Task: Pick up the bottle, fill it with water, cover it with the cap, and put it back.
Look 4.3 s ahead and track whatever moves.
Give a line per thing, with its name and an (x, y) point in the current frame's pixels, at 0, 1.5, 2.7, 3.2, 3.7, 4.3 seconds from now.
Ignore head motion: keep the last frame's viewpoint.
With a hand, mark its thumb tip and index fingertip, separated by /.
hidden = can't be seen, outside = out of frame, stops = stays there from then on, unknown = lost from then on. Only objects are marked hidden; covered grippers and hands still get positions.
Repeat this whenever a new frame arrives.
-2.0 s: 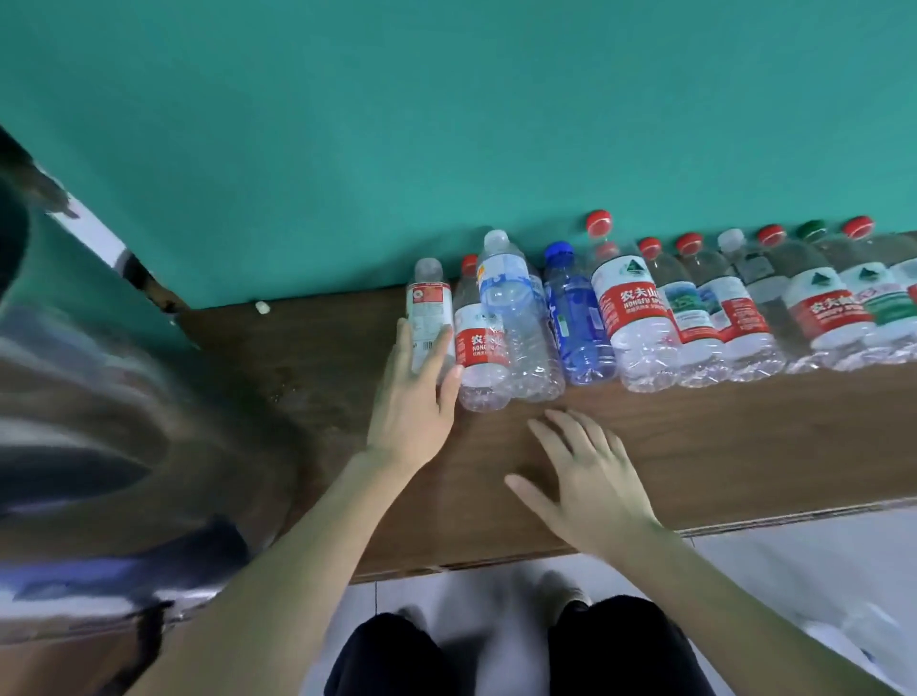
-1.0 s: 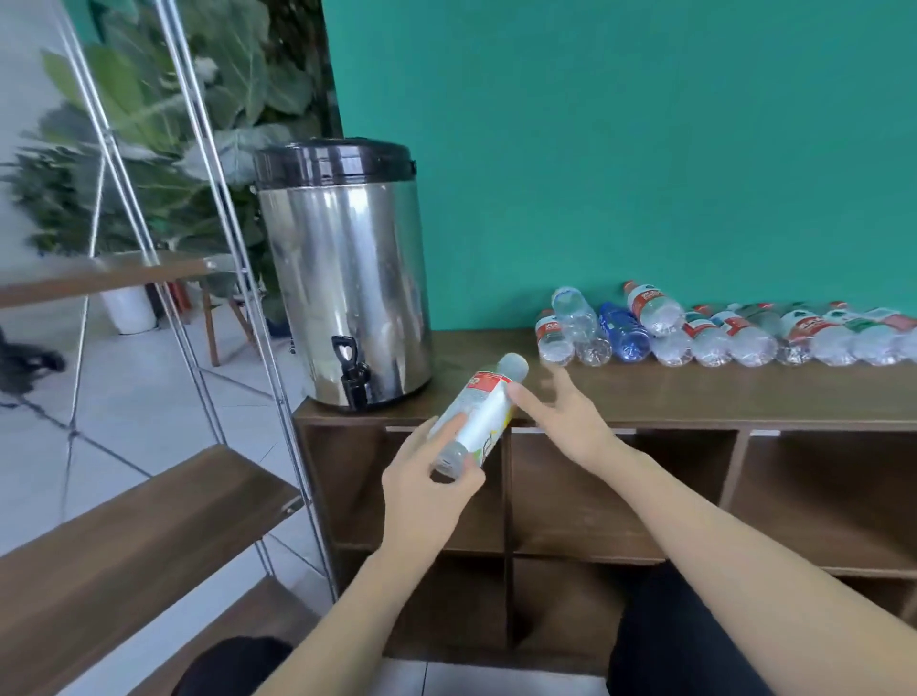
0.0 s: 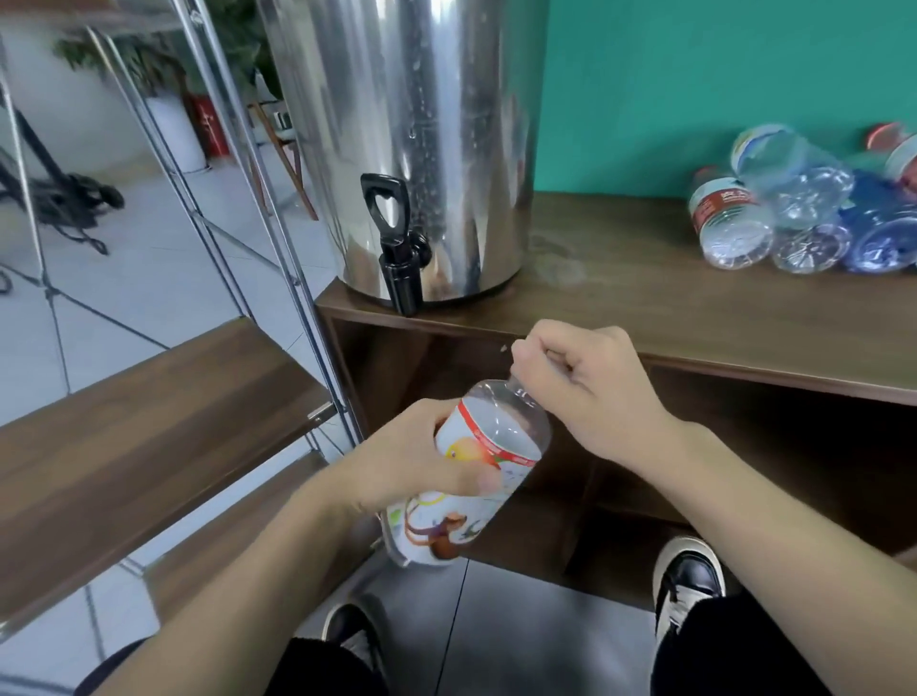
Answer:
clear bottle with white cartoon label: (466, 476) (413, 411) (415, 376) stops
black dispenser tap lever: (385, 205) (385, 205) (381, 265) (372, 269) stops
left hand: (502, 487)/(507, 439) (458, 404)/(401, 365) (460, 366)/(395, 323) (461, 365)/(400, 326) (467, 360)/(408, 327) (466, 362)/(409, 323)
right hand: (517, 344)/(540, 381) (497, 321)/(521, 278) (419, 279)/(419, 244) (509, 320)/(534, 290) (507, 317)/(525, 307) (510, 319)/(524, 306)

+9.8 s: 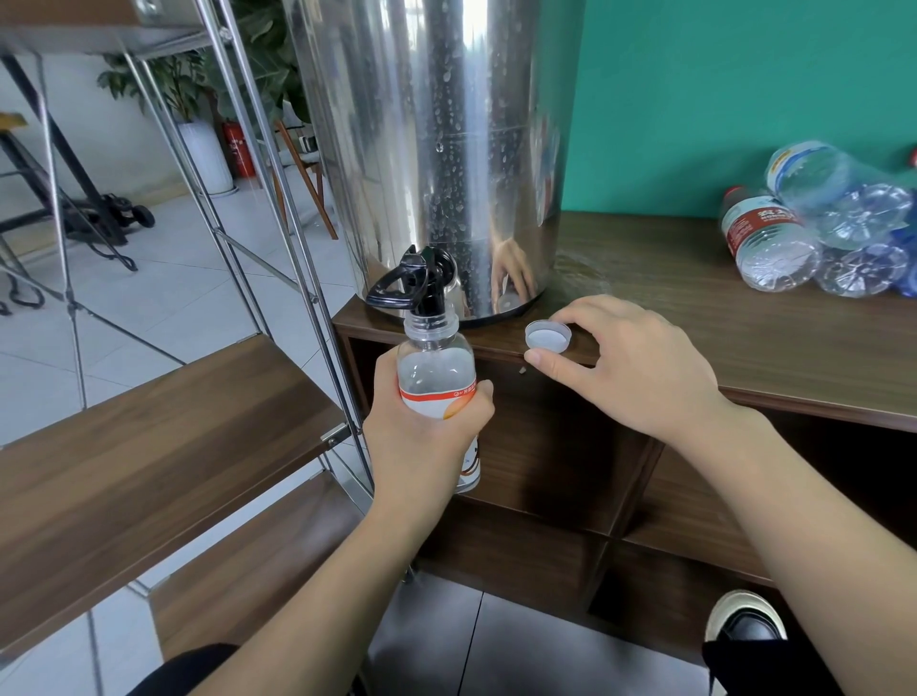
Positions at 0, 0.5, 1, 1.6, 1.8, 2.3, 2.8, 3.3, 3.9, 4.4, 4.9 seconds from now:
right hand: (535, 348)/(549, 327) (534, 347)/(552, 317) (470, 298)/(480, 260) (404, 304)/(407, 273) stops

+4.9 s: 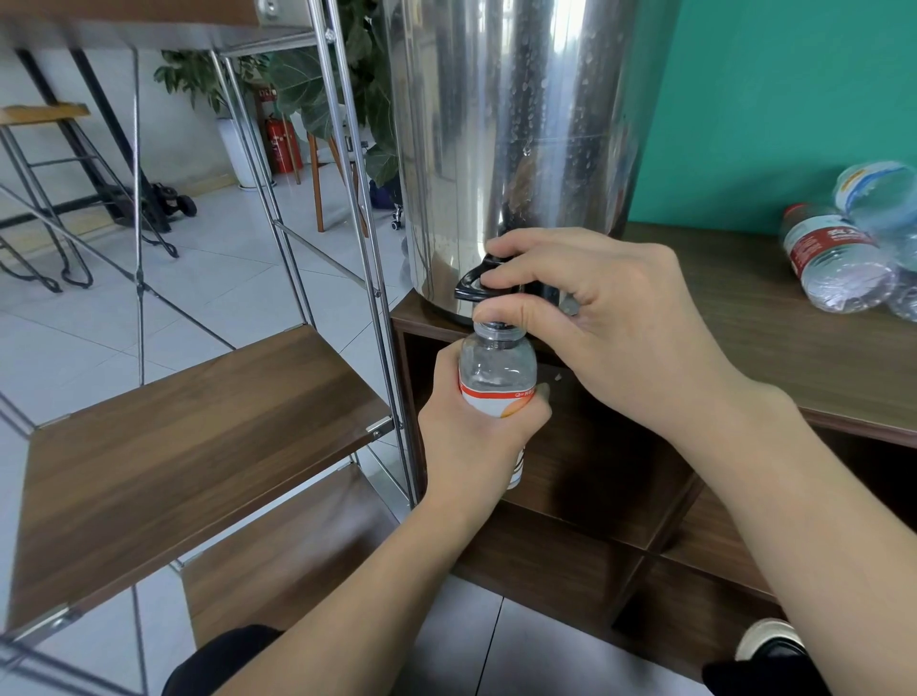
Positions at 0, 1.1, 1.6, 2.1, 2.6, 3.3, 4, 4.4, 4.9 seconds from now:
clear bottle with white cartoon label: (497, 399) (497, 400) (497, 400) (496, 404) (489, 422) (501, 452) (535, 464) (546, 471) (571, 477)
translucent white bottle cap: (618, 340) (618, 340) (618, 340) (618, 340) (594, 337) (543, 366) (574, 387) (585, 392) (619, 389)
black dispenser tap lever: (476, 284) (480, 275) (498, 221) stops
left hand: (549, 385)/(490, 340) (548, 387)/(489, 341) (546, 391)/(489, 345) (548, 393)/(492, 351) (540, 412)/(485, 366) (555, 449)/(498, 388) (584, 478)/(541, 406) (598, 487)/(556, 412) (620, 495)/(581, 415)
right hand: (491, 296)/(491, 275) (497, 281)/(502, 276) (514, 224)/(505, 232) (574, 305)/(588, 304) (567, 358)/(574, 319) (526, 399)/(516, 341) (544, 410)/(543, 378) (563, 412)/(591, 392) (568, 378)/(658, 392)

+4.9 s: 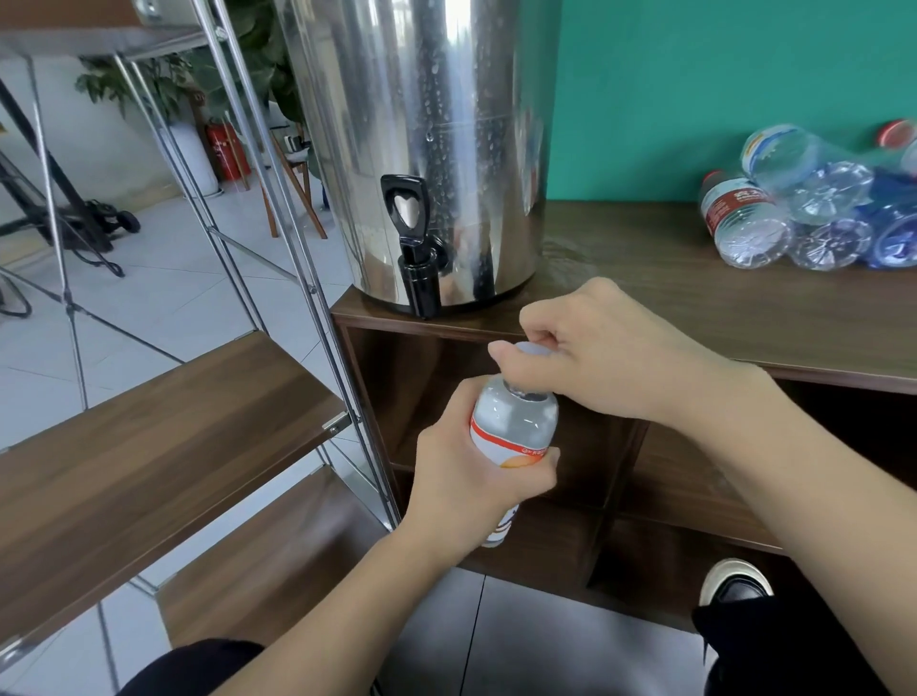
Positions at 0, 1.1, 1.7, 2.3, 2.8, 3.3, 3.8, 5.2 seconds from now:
clear bottle with white cartoon label: (510, 445) (600, 232) (628, 218) (609, 198) (571, 182) stops
translucent white bottle cap: (532, 354) (604, 123) (641, 110) (623, 98) (580, 92) stops
clear bottle with red and white label: (742, 218) (742, 218) (742, 218) (742, 218) (742, 218) (742, 218) (742, 218) (586, 292)
red bottle cap: (712, 178) (712, 178) (712, 178) (712, 178) (712, 178) (712, 178) (712, 178) (632, 229)
left hand: (555, 456)/(513, 386) (662, 209)/(604, 178) (599, 310)/(564, 286) (571, 320)/(553, 322) (568, 323)/(555, 321) (565, 323)/(556, 319) (789, 262)/(746, 187) (604, 353)/(593, 300)
right hand: (490, 351)/(574, 354) (683, 317)/(684, 306) (678, 313)/(682, 300) (590, 265)/(601, 252) (557, 244)/(595, 267) (653, 298)/(661, 302) (829, 317)/(838, 308) (715, 322)/(717, 301)

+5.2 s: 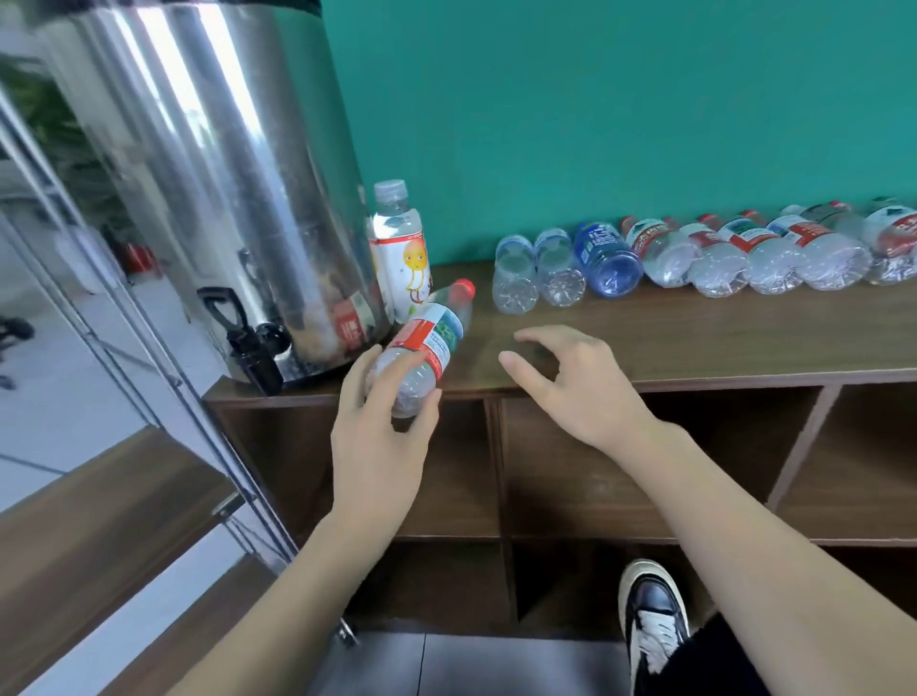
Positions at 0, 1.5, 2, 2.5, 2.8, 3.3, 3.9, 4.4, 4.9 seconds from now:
black dispenser tap lever: (223, 310) (223, 310) (223, 310) (223, 310) (223, 310) (223, 310) (221, 311) (218, 312) (216, 362)
clear bottle with red and white label: (421, 349) (325, 503) (329, 497) (344, 508) (355, 496) (335, 490) (321, 488) (321, 486) (317, 479)
red bottle cap: (463, 290) hidden (395, 412) (390, 392) (399, 372) (400, 372) (392, 381) (392, 381) hidden
left hand: (429, 399)/(410, 358) (361, 499)/(355, 453) (357, 508)/(346, 453) (370, 515)/(358, 476) (382, 491)/(352, 457) (359, 474)/(318, 453) (345, 471)/(299, 448) (341, 461)/(296, 442) (341, 455)/(295, 437)
right hand: (506, 360)/(518, 341) (362, 387)/(377, 408) (367, 401)/(371, 412) (384, 417)/(371, 383) (387, 394)/(389, 368) (383, 381)/(399, 358) (216, 313)/(227, 293) (200, 297)/(213, 301) (223, 375)/(213, 350)

